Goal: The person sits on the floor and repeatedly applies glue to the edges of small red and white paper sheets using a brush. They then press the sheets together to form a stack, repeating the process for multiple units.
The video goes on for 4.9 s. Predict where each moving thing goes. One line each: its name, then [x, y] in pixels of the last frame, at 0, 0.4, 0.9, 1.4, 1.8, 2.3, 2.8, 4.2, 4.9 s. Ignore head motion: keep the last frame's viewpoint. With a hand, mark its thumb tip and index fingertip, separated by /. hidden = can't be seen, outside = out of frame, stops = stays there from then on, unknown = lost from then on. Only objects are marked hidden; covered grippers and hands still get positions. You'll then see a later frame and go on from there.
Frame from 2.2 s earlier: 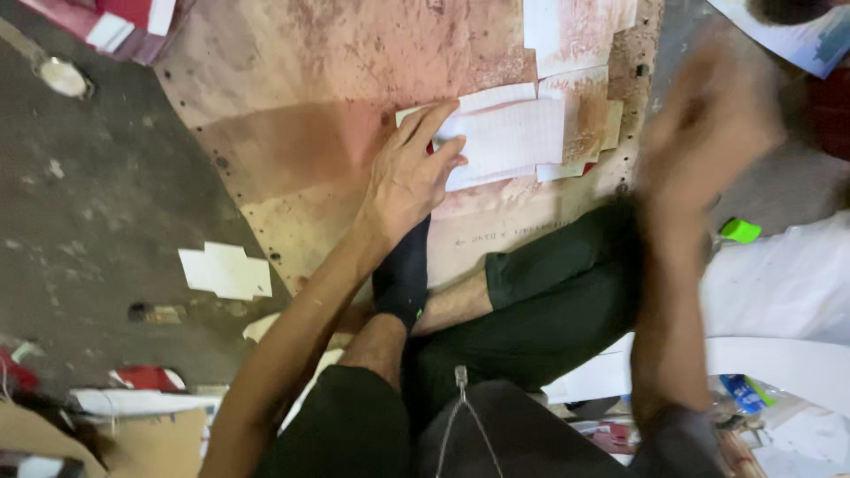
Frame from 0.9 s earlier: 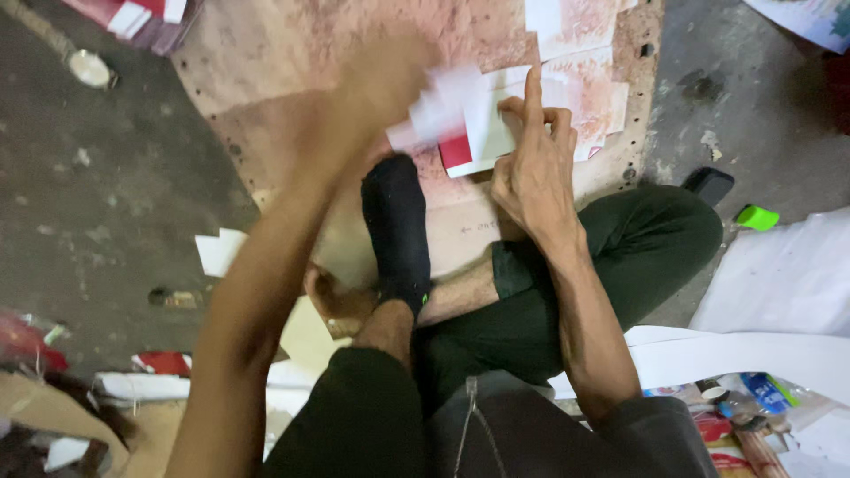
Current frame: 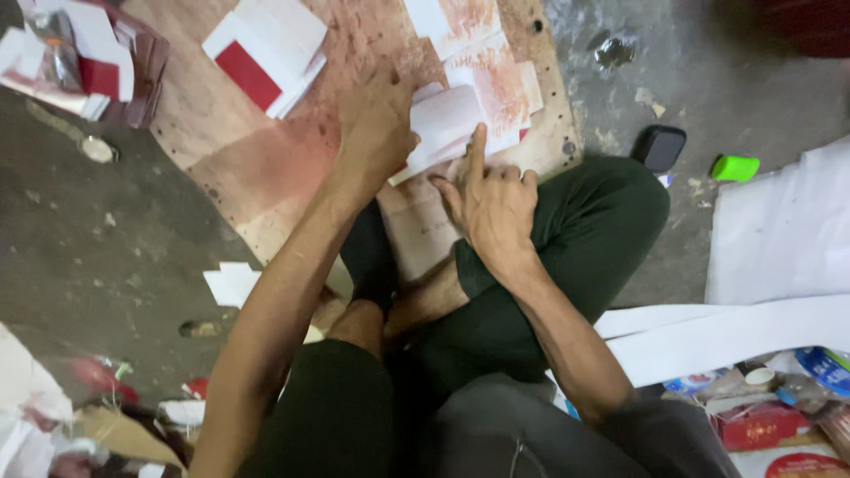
first stack of red and white paper sheets: [438, 130] [394, 200] [414, 178] [359, 182] [374, 182] [384, 181] [393, 184] [388, 197] [373, 177]
left hand: [413, 129]/[413, 78] [386, 222]/[386, 193] [395, 208]/[388, 179] [349, 223]/[335, 186] [332, 196]/[316, 156] [341, 197]/[337, 165] [354, 218]/[350, 180] [364, 190]/[365, 192] [345, 189]/[337, 173]
right hand: [440, 184]/[489, 132] [422, 210]/[421, 198] [414, 190]/[432, 172] [386, 204]/[405, 168] [415, 174]/[414, 154] [414, 196]/[413, 183] [416, 186]/[415, 166] [413, 184]/[411, 167] [416, 183]/[417, 158]

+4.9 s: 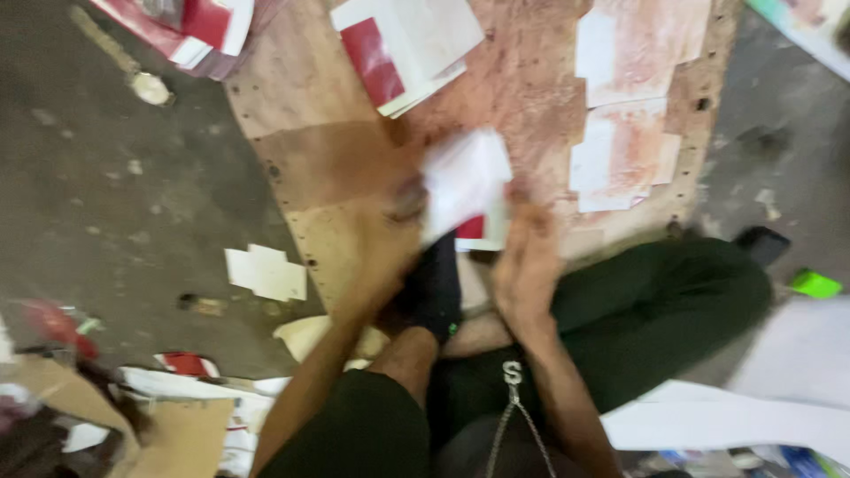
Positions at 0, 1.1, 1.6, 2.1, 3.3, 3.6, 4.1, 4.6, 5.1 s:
first stack of red and white paper sheets: [461, 183] [464, 183] [467, 195] [457, 180] [461, 183] [441, 155] [453, 165] [465, 181] [464, 194]
left hand: [425, 189]/[414, 167] [441, 193]/[429, 151] [434, 178]/[430, 163] [437, 183]/[422, 142] [445, 192]/[430, 166] [444, 197]/[437, 172] [450, 211]/[439, 191] [443, 213]/[432, 197] [451, 219]/[438, 200]
right hand: [513, 202]/[518, 175] [512, 196]/[504, 187] [505, 204]/[506, 180] [505, 194]/[511, 168] [505, 199]/[510, 173] [501, 227]/[504, 209] [502, 229]/[506, 211] [503, 230]/[507, 212] [503, 236]/[508, 220]

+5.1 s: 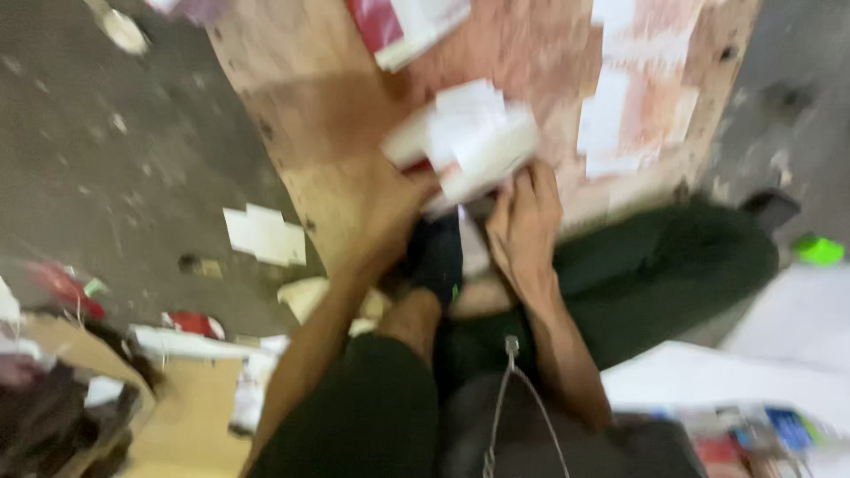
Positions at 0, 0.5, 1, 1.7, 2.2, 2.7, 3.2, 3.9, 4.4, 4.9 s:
first stack of red and white paper sheets: [465, 153] [466, 167] [460, 167] [480, 110] [463, 113] [454, 99] [454, 112] [436, 84] [440, 105] [435, 110]
left hand: [451, 180]/[437, 159] [456, 177]/[438, 149] [455, 169]/[435, 145] [445, 149]/[426, 126] [443, 130]/[422, 104] [436, 145]/[411, 114] [439, 133]/[410, 89] [445, 162]/[437, 130] [441, 172]/[433, 157] [443, 171]/[438, 148]
right hand: [505, 198]/[511, 181] [500, 196]/[503, 170] [499, 191]/[501, 166] [505, 189]/[506, 167] [504, 179]/[499, 161] [503, 162]/[504, 138] [500, 159]/[501, 138] [501, 186]/[505, 156] [501, 193]/[505, 166] [496, 204]/[501, 177]

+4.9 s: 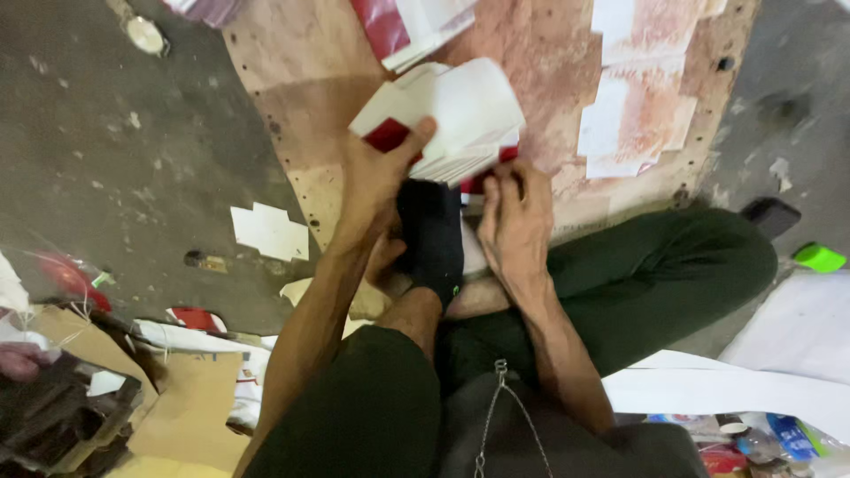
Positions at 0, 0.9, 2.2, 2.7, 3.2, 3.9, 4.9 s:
first stack of red and white paper sheets: [441, 122] [470, 174] [447, 133] [451, 117] [465, 177] [473, 166] [455, 157]
left hand: [449, 181]/[443, 159] [436, 126]/[407, 82] [452, 160]/[437, 150] [447, 141]/[430, 113] [457, 159]/[441, 147] [454, 159]/[436, 152] [470, 174]/[479, 141]
right hand: [499, 214]/[505, 188] [497, 179]/[501, 152] [493, 205]/[502, 176] [497, 191]/[506, 174] [508, 188]/[513, 163] [503, 172]/[514, 163] [509, 169]/[503, 134]

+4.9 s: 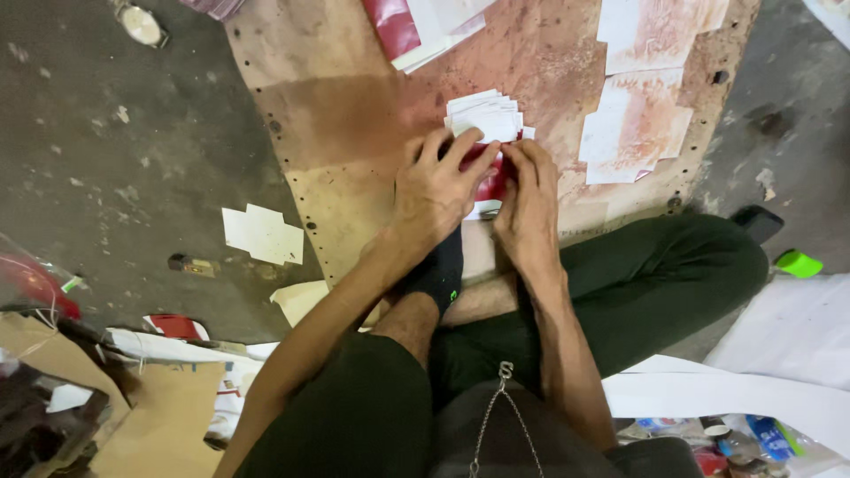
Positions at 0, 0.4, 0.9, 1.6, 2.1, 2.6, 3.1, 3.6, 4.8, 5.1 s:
first stack of red and white paper sheets: [485, 153] [459, 164] [483, 160] stops
second stack of red and white paper sheets: [425, 27] [425, 27] [451, 6] [511, 181] [488, 181] [441, 152] [453, 151] [475, 187] [459, 176] [462, 176]
left hand: [477, 182]/[488, 150] [493, 207]/[501, 150] [444, 38]/[424, 21] [494, 211]/[499, 185] [457, 205]/[464, 167] [416, 184]/[420, 135] [424, 183]/[417, 144] [452, 191]/[444, 141] [442, 192]/[438, 165] [446, 205]/[449, 198]
right hand: [515, 178]/[513, 144] [540, 99]/[567, 75] [481, 33]/outside [541, 161]/[548, 151] [486, 175]/[518, 143] [483, 212]/[496, 192] [507, 204]/[506, 185] [522, 193]/[522, 164] [505, 215]/[510, 194] [503, 230]/[506, 211]

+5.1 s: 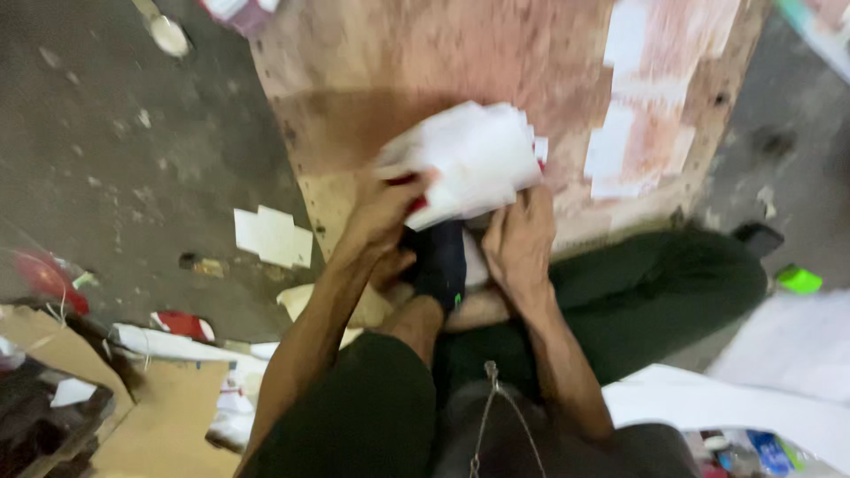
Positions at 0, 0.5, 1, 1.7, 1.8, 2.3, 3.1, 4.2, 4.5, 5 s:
second stack of red and white paper sheets: [461, 163] [471, 168] [474, 171] [401, 127] [380, 160] [390, 153] [433, 136] [449, 134] [433, 110] [435, 104]
single red and white paper sheet: hidden hidden hidden [468, 169] [446, 189] [493, 111] [590, 34] hidden hidden hidden
left hand: [445, 194]/[447, 186] [448, 193]/[449, 196] [450, 178]/[438, 149] [392, 153]/[385, 129] [364, 148]/[348, 119] [379, 157]/[373, 132] [404, 148]/[396, 126] [438, 152]/[422, 123] [430, 142]/[418, 116] [433, 129]/[427, 105]
right hand: [503, 219]/[506, 200] [503, 210]/[506, 194] [512, 194]/[517, 174] [484, 199]/[504, 176] [486, 189]/[497, 175] [450, 175]/[493, 129] [617, 45]/outside [497, 191]/[505, 172] [500, 205]/[506, 185] [498, 195]/[503, 175]

